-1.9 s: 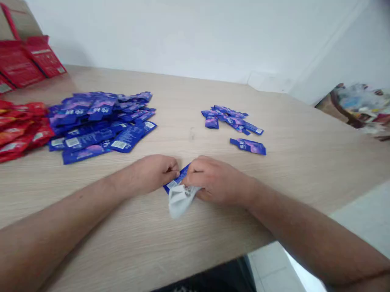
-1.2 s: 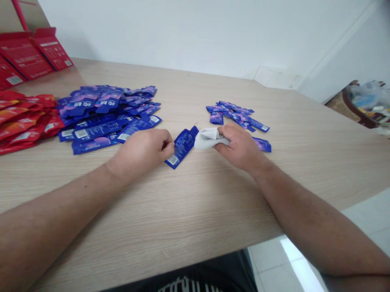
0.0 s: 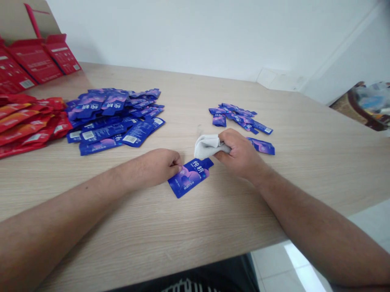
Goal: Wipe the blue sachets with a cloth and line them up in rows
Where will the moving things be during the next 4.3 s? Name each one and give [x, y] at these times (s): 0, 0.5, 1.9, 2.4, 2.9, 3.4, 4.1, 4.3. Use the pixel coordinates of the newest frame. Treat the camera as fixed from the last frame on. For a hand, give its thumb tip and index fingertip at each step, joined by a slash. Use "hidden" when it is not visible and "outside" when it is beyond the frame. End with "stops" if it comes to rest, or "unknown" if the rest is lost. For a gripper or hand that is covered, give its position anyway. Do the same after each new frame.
white cloth: [208, 146] [194, 172] [185, 189] [191, 176] [182, 192] [191, 174] [186, 187] [190, 178]
blue sachet: [190, 177] [191, 185] [187, 171] [188, 188] [186, 172] [189, 187] [187, 172] [188, 182]
right hand: [215, 150]/[215, 146] [203, 173]/[197, 173] [199, 181]/[194, 179] [201, 177]/[196, 175] [198, 182]/[193, 179] [201, 176]/[196, 175] stops

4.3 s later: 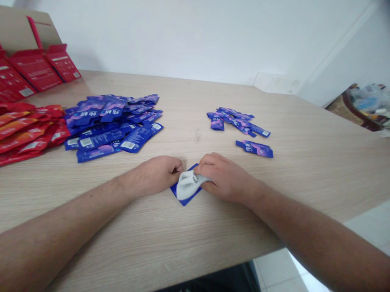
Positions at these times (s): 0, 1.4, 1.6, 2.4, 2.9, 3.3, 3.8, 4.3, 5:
white cloth: [188, 184] [184, 197] [190, 181] [182, 202] [202, 163] [202, 162] [214, 142] [249, 137] [218, 149]
blue sachet: [187, 187] [186, 177] [187, 191] [185, 178] [162, 142] [114, 129] [115, 131] stops
blue sachet: [256, 149] [256, 149] [256, 149] [256, 149] [256, 149] [256, 149] [256, 149] [250, 153] [210, 187]
left hand: [180, 176]/[179, 181] [181, 176]/[180, 181] [180, 175]/[179, 180] [181, 176]/[181, 180] [151, 140]/[150, 143] [106, 116]/[101, 107] [152, 139]/[153, 135] [166, 154]/[168, 153] [195, 203]/[201, 194]
right hand: [200, 185]/[194, 183] [198, 189]/[192, 187] [201, 182]/[195, 180] [198, 188]/[193, 187] [211, 165]/[206, 161] [212, 165]/[206, 160] [218, 149]/[216, 142] [246, 134]/[250, 133] [218, 140]/[212, 137]

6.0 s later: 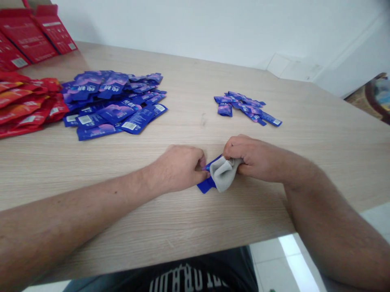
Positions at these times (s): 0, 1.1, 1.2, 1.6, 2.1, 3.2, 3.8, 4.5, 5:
white cloth: [224, 173] [226, 175] [223, 173] [203, 177] [203, 177] [206, 165] [206, 166] [208, 162] [200, 179]
blue sachet: [211, 176] [218, 189] [212, 183] [197, 168] [193, 174] [202, 169] [202, 171] [202, 172] [200, 165]
left hand: [206, 172]/[201, 168] [216, 178]/[208, 178] [208, 172]/[202, 176] [195, 161]/[193, 166] stops
right hand: [237, 166]/[229, 170] [232, 181]/[226, 178] [230, 172]/[225, 170] [216, 167]/[204, 168] [215, 166]/[204, 168] [217, 164]/[206, 164] [218, 162]/[208, 162] [221, 159]/[210, 159] [215, 171]/[201, 172]

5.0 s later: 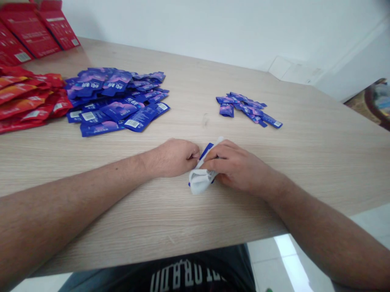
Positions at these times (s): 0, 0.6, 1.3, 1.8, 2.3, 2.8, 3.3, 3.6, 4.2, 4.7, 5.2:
white cloth: [202, 178] [199, 188] [200, 188] [203, 177] [207, 171] [208, 170] [212, 161] [205, 173] [192, 191] [197, 186] [211, 160]
blue sachet: [202, 164] [203, 159] [203, 158] [203, 162] [203, 165] [199, 172] [203, 172] [197, 174] [201, 158] [203, 157] [203, 172]
right hand: [217, 170]/[202, 171] [213, 171]/[198, 176] [214, 171]/[199, 178] [214, 168]/[199, 171] [220, 164]/[203, 166] [222, 161]/[204, 162] [224, 158]/[208, 156] [218, 166]/[201, 166] [205, 180]/[192, 180] [210, 174]/[196, 177] [224, 157]/[211, 156]

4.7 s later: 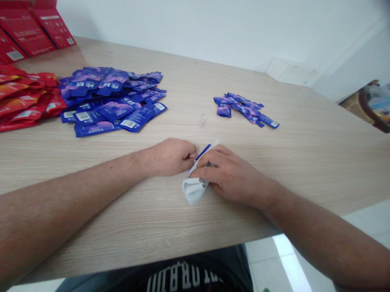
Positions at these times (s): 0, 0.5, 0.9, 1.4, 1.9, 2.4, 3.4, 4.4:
white cloth: [194, 187] [208, 160] [208, 163] [195, 181] [203, 172] [188, 193] [238, 122] [231, 128]
blue sachet: [200, 157] [201, 172] [199, 174] [193, 166] [200, 166] [206, 155] [206, 152] [198, 161]
left hand: [192, 161]/[191, 165] [192, 162]/[191, 166] [191, 162]/[191, 167] [193, 158]/[191, 163] [194, 158]/[192, 163] [194, 160]/[191, 165] [198, 161]/[191, 164] [191, 161]/[186, 158]
right hand: [208, 175]/[193, 177] [221, 157]/[208, 156] [219, 161]/[207, 159] [209, 172]/[199, 172] [213, 166]/[203, 166] [199, 184]/[189, 185] [236, 126]/[234, 119] [232, 133]/[228, 127]

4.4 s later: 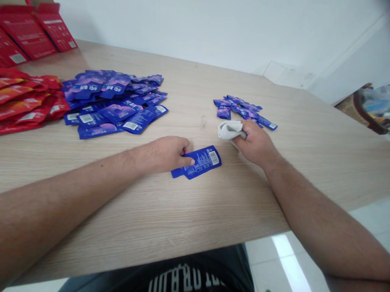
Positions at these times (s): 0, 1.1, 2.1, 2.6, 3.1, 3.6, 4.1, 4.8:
white cloth: [230, 130] [200, 168] [198, 175] [198, 173] [192, 188] [204, 163] [200, 171] [205, 166]
blue sachet: [198, 162] [193, 170] [202, 153] [201, 154] [199, 155] [199, 172] [194, 174] [197, 174]
right hand: [232, 135]/[228, 129] [216, 164]/[202, 161] [210, 169]/[196, 168] [208, 170]/[195, 169] [207, 173]/[193, 174] [214, 161]/[202, 160] [214, 163]/[203, 162] [220, 166]/[208, 162]

